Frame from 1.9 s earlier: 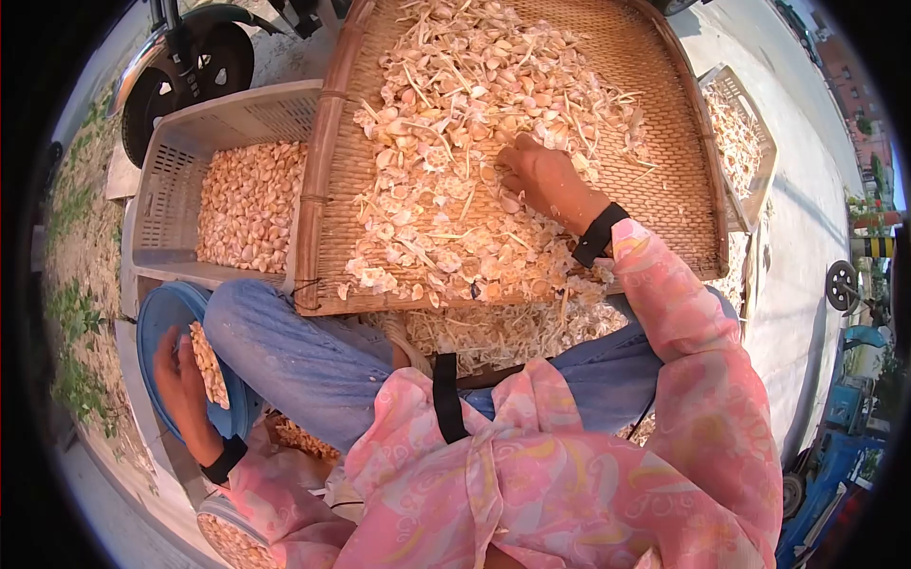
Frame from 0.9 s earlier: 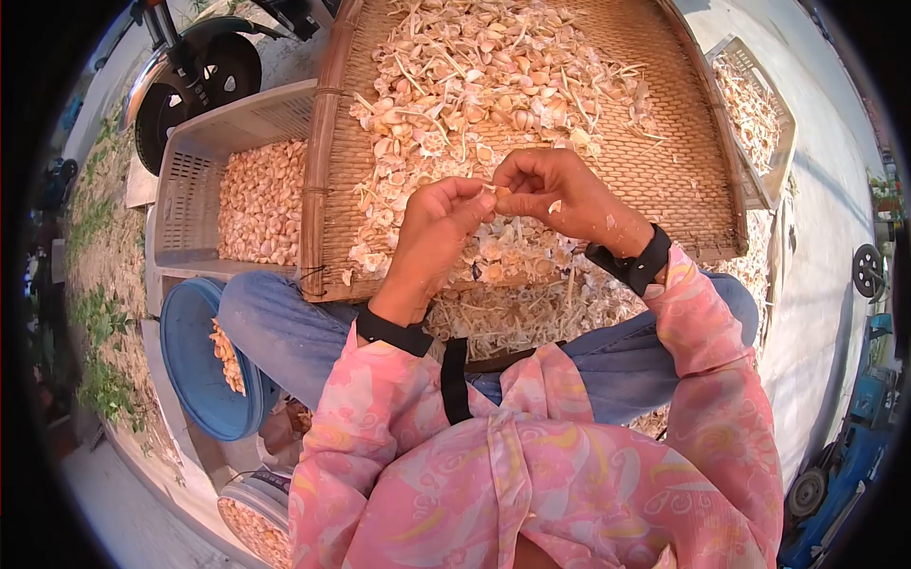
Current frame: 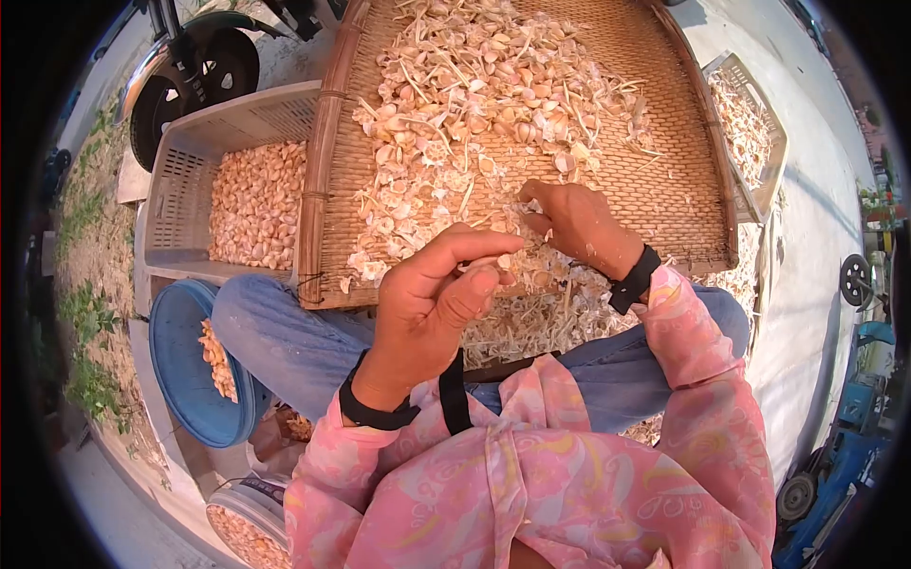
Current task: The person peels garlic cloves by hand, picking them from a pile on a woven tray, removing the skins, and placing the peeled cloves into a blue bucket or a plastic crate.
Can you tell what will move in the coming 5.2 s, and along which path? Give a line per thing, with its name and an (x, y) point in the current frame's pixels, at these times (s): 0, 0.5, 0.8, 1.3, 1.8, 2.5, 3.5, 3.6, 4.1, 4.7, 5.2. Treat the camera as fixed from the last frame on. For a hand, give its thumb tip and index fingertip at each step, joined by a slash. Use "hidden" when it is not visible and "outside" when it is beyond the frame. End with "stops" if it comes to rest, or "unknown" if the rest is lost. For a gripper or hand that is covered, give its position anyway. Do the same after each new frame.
plump pale garlic clove: hidden hidden hidden hidden (498, 170) (539, 154) (181, 358) hidden hidden hidden hidden
brownish garlic clove: hidden hidden hidden hidden hidden (474, 151) (165, 349) (173, 374) hidden hidden hidden
left hand: (487, 273)/(511, 247) outside outside outside (406, 162)/(414, 150) (475, 141)/(484, 135) (156, 345)/(159, 331) (163, 373)/(163, 363) (230, 415)/(234, 427) (471, 188)/(473, 176) (453, 177)/(464, 174)
right hand: (528, 218)/(538, 208) (507, 126)/(504, 97) (515, 169)/(502, 138) (465, 176)/(455, 161) (500, 175)/(493, 168) (549, 151)/(543, 155) (480, 212)/(475, 220) (489, 220)/(485, 225) (476, 191)/(479, 179) (539, 142)/(533, 134) (504, 116)/(499, 108)

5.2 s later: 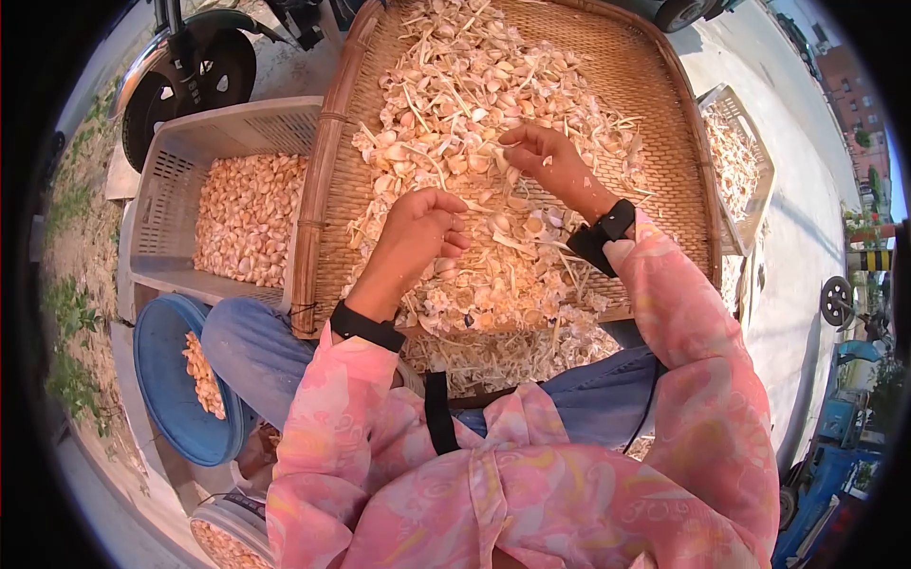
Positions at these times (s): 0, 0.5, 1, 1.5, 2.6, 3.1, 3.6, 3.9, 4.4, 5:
pale garlic clove: (508, 141) (497, 218) (488, 253) (422, 267) hidden (430, 261) (449, 285) (300, 318) hidden hidden
plump pale garlic clove: hidden hidden hidden hidden (434, 210) (465, 244) (485, 282) (328, 308) hidden hidden
left hand: (454, 217)/(465, 214) (488, 218)/(495, 216) (506, 264)/(502, 259) (417, 248)/(430, 243) (412, 215)/(423, 204) (460, 254)/(462, 239) (486, 289)/(488, 274) (320, 312)/(332, 290) (184, 334)/(184, 319) (467, 238)/(478, 227)
right hand: (507, 154)/(501, 145) (507, 229)/(508, 220) (517, 261)/(515, 250) (488, 153)/(483, 136) (451, 205)/(445, 196) (493, 271)/(492, 262) (511, 278)/(509, 272) (530, 257)/(531, 254) (551, 168)/(549, 158) (554, 199)/(556, 191)

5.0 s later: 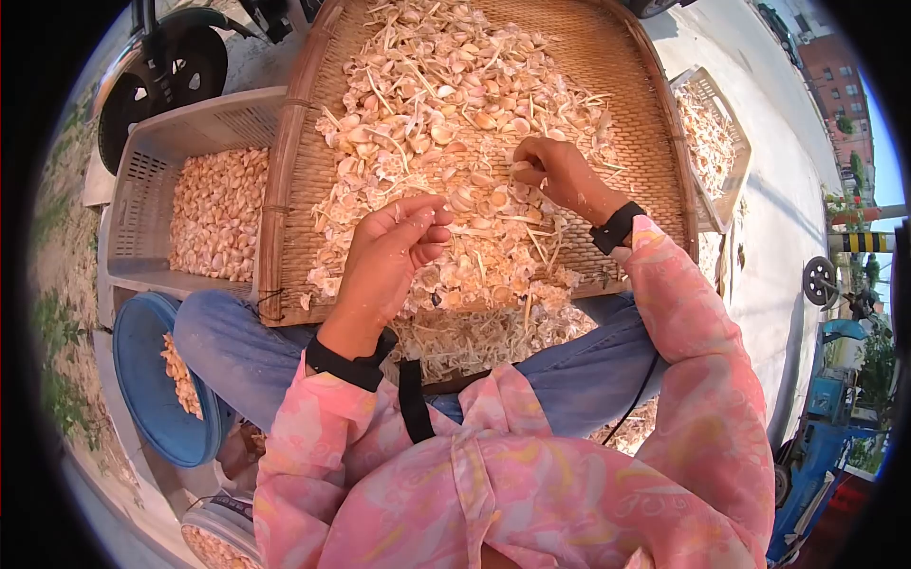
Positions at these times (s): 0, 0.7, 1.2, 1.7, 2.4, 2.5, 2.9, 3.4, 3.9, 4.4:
garlic clove: (520, 166) (448, 234) (443, 233) (168, 331) hidden hidden hidden hidden hidden hidden
yellowish garlic clove: hidden hidden hidden hidden (440, 131) (437, 154) (169, 393) hidden hidden hidden
left hand: (426, 210)/(439, 201) (438, 241)/(441, 241) (428, 236)/(439, 237) (157, 327)/(167, 319) (313, 222)/(315, 209) (387, 197)/(392, 189) (174, 397)/(189, 386) (210, 346)/(209, 338) (432, 238)/(429, 218) (458, 248)/(453, 227)
right hand: (519, 173)/(521, 164) (459, 239)/(468, 225) (447, 248)/(455, 237) (468, 241)/(470, 239) (456, 136)/(459, 123) (442, 168)/(446, 154) (463, 203)/(461, 208) (464, 270)/(446, 252) (467, 243)/(465, 226) (466, 247)/(469, 243)

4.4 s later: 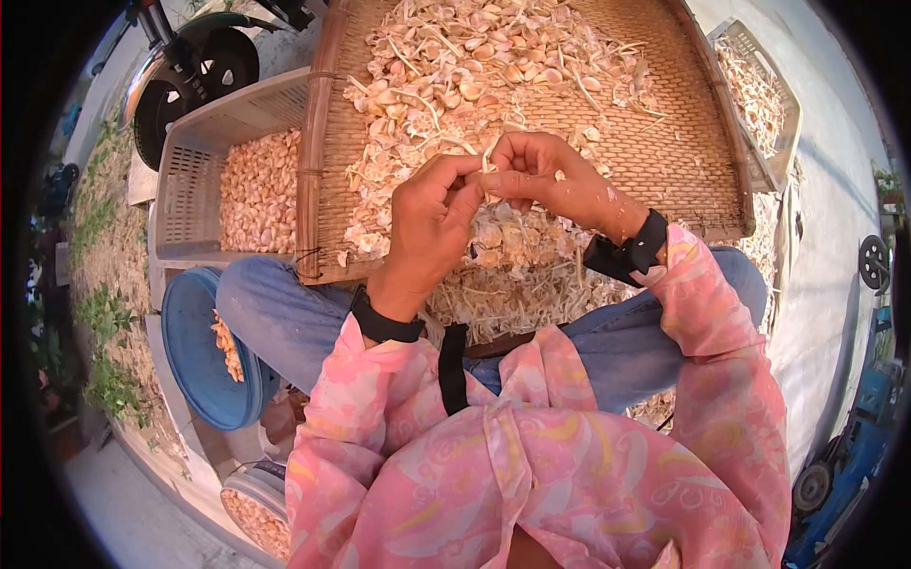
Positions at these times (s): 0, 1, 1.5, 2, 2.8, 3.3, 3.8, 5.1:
garlic clove: hidden hidden hidden hidden hidden (509, 93) (538, 114) hidden
left hand: (483, 188)/(478, 167) (469, 174)/(472, 162) (481, 178)/(481, 161) (458, 171)/(471, 162) unknown
right hand: (489, 185)/(495, 182) (482, 154)/(485, 166) (495, 132)/(503, 158) (486, 171)/(500, 181) (482, 101)/(478, 94) (516, 81)/(500, 80) (546, 101)/(537, 101) (512, 134)/(511, 123)

